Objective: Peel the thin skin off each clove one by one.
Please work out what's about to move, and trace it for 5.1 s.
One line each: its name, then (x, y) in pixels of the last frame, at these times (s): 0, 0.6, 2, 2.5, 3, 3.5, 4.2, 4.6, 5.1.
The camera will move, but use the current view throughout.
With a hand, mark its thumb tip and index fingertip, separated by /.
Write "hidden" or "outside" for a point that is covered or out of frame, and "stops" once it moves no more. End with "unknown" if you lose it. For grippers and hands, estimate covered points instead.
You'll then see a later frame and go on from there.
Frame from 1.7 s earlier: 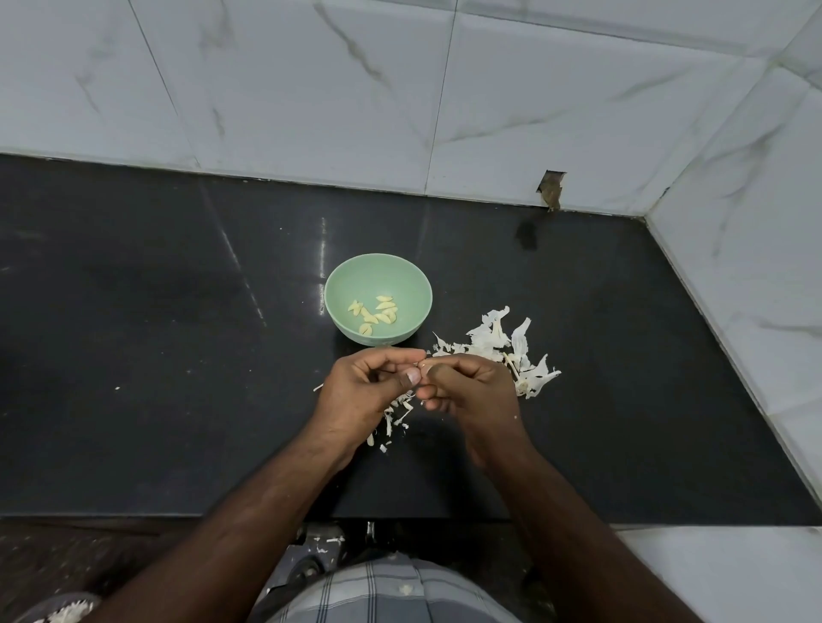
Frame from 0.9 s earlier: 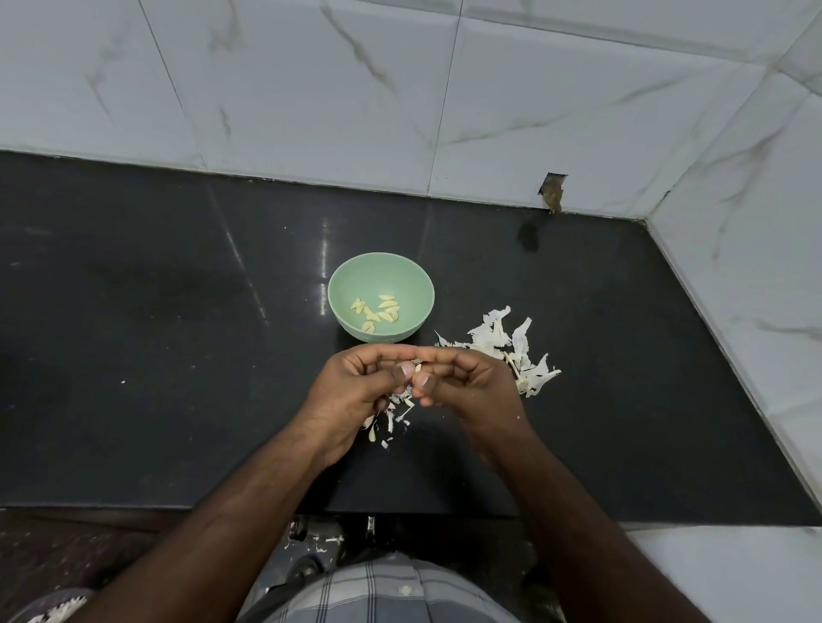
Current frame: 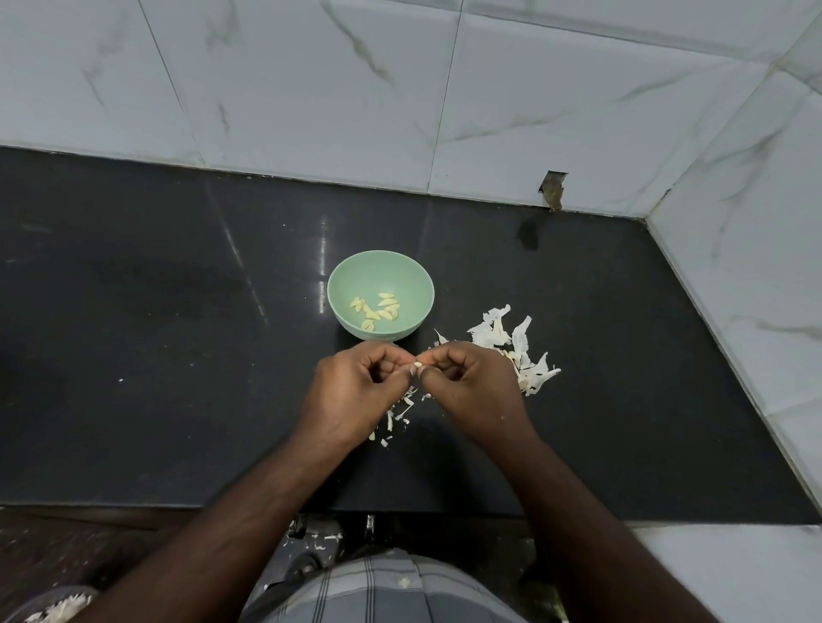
right hand: (422, 369)/(416, 366) (423, 374)/(422, 373) (424, 365)/(421, 343) (421, 372)/(421, 350) (431, 381)/(429, 370) (425, 380)/(420, 365) (427, 379)/(421, 375) (428, 382)/(428, 386) (426, 375)/(420, 368)

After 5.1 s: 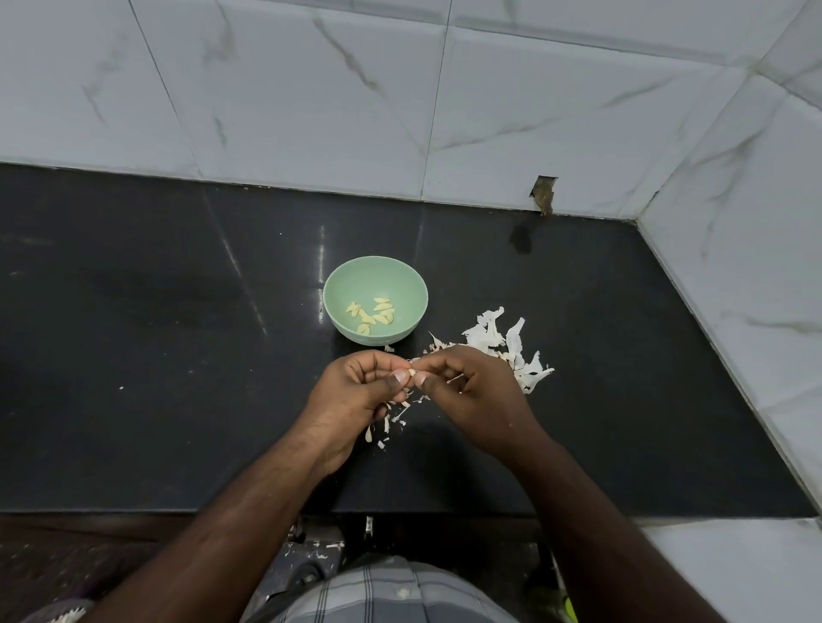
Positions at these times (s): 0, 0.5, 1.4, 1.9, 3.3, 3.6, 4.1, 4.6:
left hand: (406, 375)/(412, 372) (409, 375)/(414, 370) (413, 386)/(403, 368) (415, 388)/(413, 378) (410, 372)/(404, 359) (405, 369)/(398, 361) stops
right hand: (420, 375)/(413, 368) (437, 362)/(431, 361) (415, 380)/(417, 379) (417, 392)/(415, 393) (417, 380)/(414, 374) (410, 376)/(409, 360) (417, 373)/(407, 359) (422, 374)/(419, 358)

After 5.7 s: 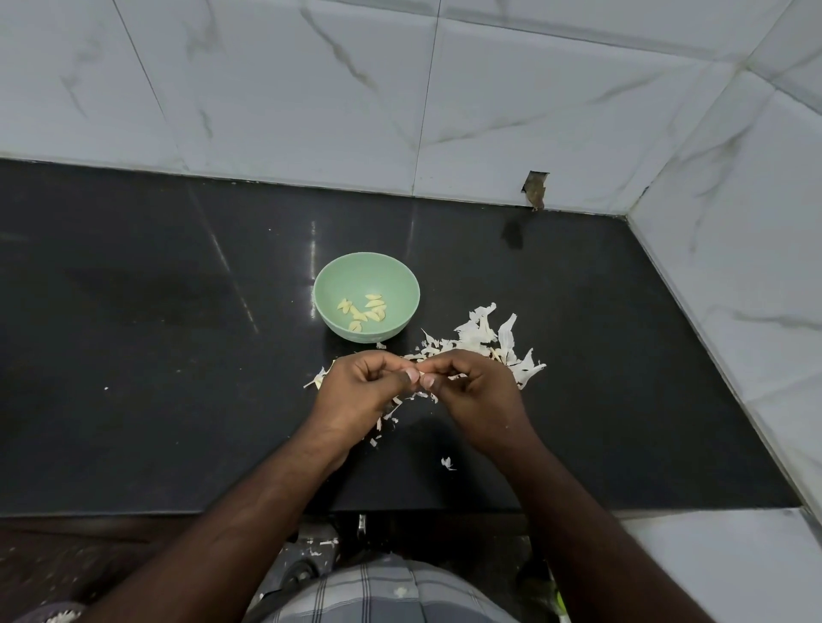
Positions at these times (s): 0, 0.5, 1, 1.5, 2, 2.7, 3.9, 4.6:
small garlic clove: (420, 374) (415, 369) (410, 372) (397, 375) hidden hidden hidden hidden
left hand: (414, 373)/(418, 375) (407, 371)/(410, 371) (403, 376)/(408, 373) (381, 373)/(387, 378) (337, 386)/(344, 379) (352, 385)/(360, 384) (318, 384)/(327, 382) (347, 373)/(348, 375)
right hand: (422, 378)/(413, 370) (424, 370)/(421, 368) (425, 372)/(413, 349) (399, 369)/(399, 368) (393, 340)/(384, 333) (392, 405)/(386, 388) (342, 423)/(339, 406) (357, 379)/(354, 365)

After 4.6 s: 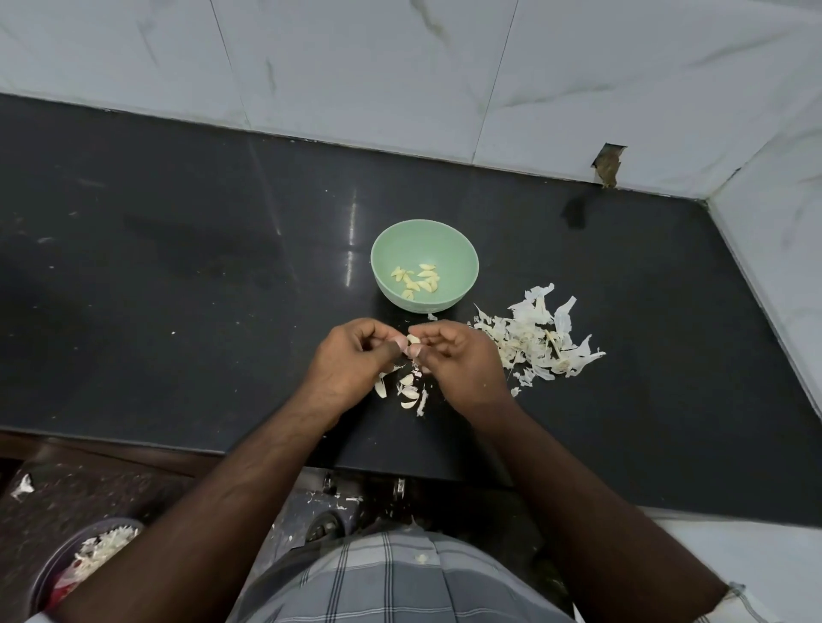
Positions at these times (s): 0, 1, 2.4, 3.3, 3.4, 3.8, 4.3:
curved garlic clove: (414, 340) (454, 338) (452, 330) (445, 329) (448, 331) (453, 341) (455, 344)
left hand: (403, 341)/(403, 343) (440, 344)/(455, 330) (445, 340)/(447, 326) (443, 341)/(442, 322) (447, 344)/(444, 328) (451, 350)/(452, 339) (452, 352)/(456, 341)
right hand: (411, 348)/(409, 334) (461, 343)/(454, 341) (459, 338)/(461, 321) (496, 341)/(477, 328) (479, 338)/(468, 326) (462, 341)/(456, 340) (463, 345)/(461, 346)

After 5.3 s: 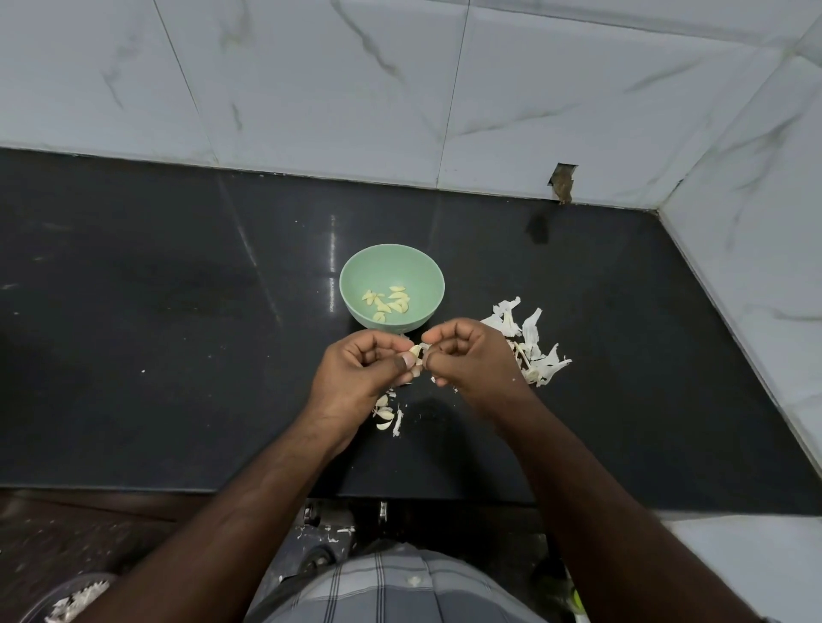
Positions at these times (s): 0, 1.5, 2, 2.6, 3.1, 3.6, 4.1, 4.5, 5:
right hand: (432, 362)/(425, 344) (423, 355)/(420, 337) (467, 351)/(454, 343) (424, 357)/(418, 348) (422, 356)/(420, 347) (420, 354)/(416, 341) (422, 358)/(418, 343) (428, 353)/(424, 339) (416, 358)/(420, 335)

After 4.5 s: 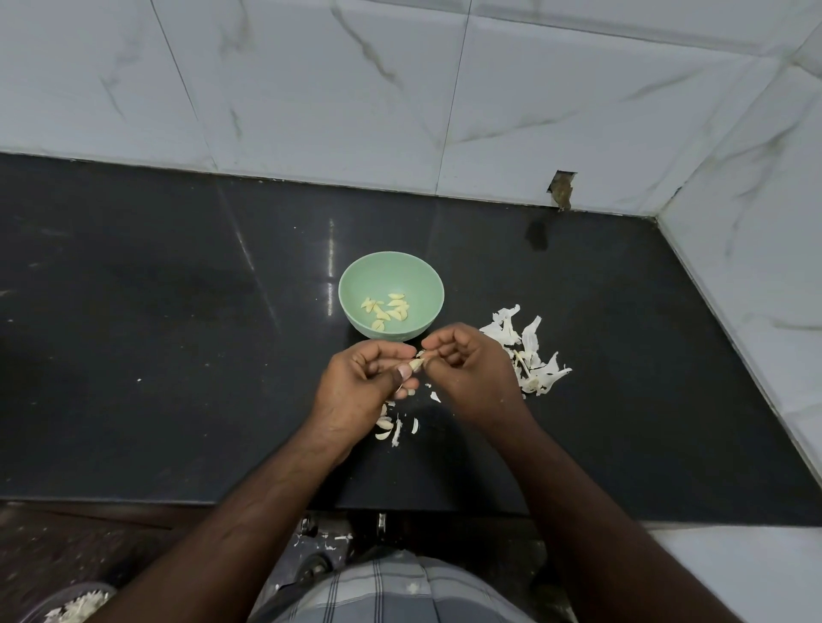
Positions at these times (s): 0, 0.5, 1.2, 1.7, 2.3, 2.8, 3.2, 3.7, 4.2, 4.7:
right hand: (428, 362)/(423, 349) (416, 369)/(420, 346) (413, 372)/(414, 349) (419, 364)/(411, 367) (442, 358)/(434, 351) (426, 367)/(421, 369) (423, 376)/(416, 339) (419, 368)/(406, 353) (418, 369)/(414, 362) (423, 369)/(422, 350)

